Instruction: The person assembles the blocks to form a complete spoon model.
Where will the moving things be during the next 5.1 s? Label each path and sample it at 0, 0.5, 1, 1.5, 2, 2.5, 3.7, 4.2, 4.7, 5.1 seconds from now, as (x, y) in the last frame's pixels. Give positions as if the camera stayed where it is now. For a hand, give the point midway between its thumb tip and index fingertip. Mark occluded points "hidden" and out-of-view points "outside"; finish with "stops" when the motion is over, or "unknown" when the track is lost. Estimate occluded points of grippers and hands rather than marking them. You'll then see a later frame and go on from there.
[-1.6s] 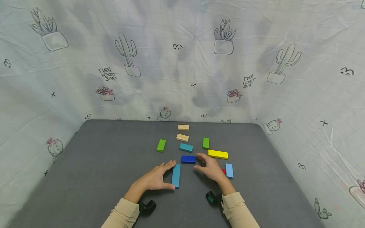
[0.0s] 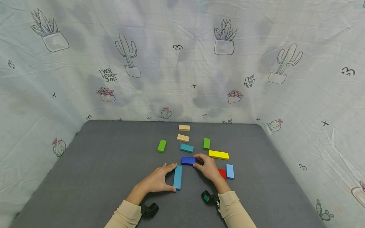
right hand: (192, 162) (190, 163) (189, 164) (188, 164) (188, 165) (188, 166) (189, 163) (191, 162) (202, 163) (214, 164)

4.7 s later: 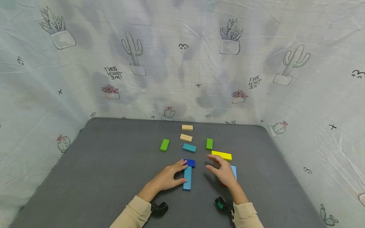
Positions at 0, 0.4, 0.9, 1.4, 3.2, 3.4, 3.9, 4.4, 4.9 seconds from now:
pale blue block: (234, 171) (234, 171) (234, 171) (234, 171) (233, 171) (232, 171) (223, 172) (205, 184) (194, 191)
right hand: (205, 162) (217, 164) (231, 168) (231, 172) (232, 172) (231, 172) (221, 174) (204, 185) (192, 192)

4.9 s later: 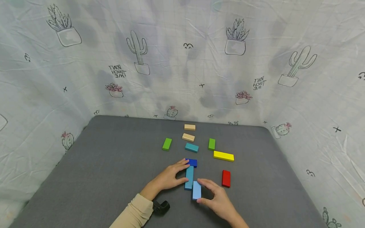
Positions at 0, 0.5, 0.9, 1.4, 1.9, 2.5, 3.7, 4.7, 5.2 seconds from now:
pale blue block: (197, 191) (191, 195) (190, 196) stops
right hand: (194, 191) (189, 195) (187, 196) (186, 198) (185, 200) (185, 201) (226, 178) stops

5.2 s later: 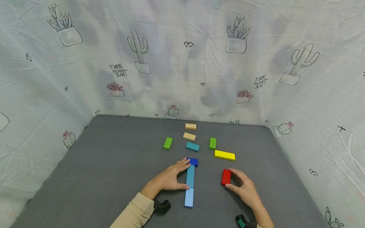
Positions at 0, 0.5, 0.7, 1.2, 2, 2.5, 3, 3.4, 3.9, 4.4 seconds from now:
red block: (226, 177) (220, 179) (214, 183) (202, 199) (192, 216) (190, 218) stops
right hand: (226, 178) (219, 181) (214, 185) (201, 199) (190, 216) (189, 218) (187, 219) (186, 221) stops

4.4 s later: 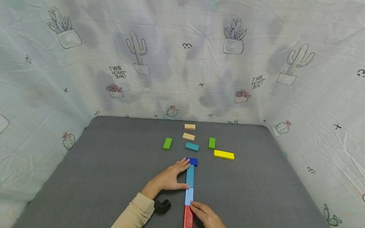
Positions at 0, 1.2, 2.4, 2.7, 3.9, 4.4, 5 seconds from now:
long yellow block: (224, 155) (224, 155) (224, 155) (224, 154) (220, 155) (214, 155) (204, 153)
right hand: (185, 222) (226, 163) (231, 156) (231, 156) (226, 157) (220, 157) (209, 155)

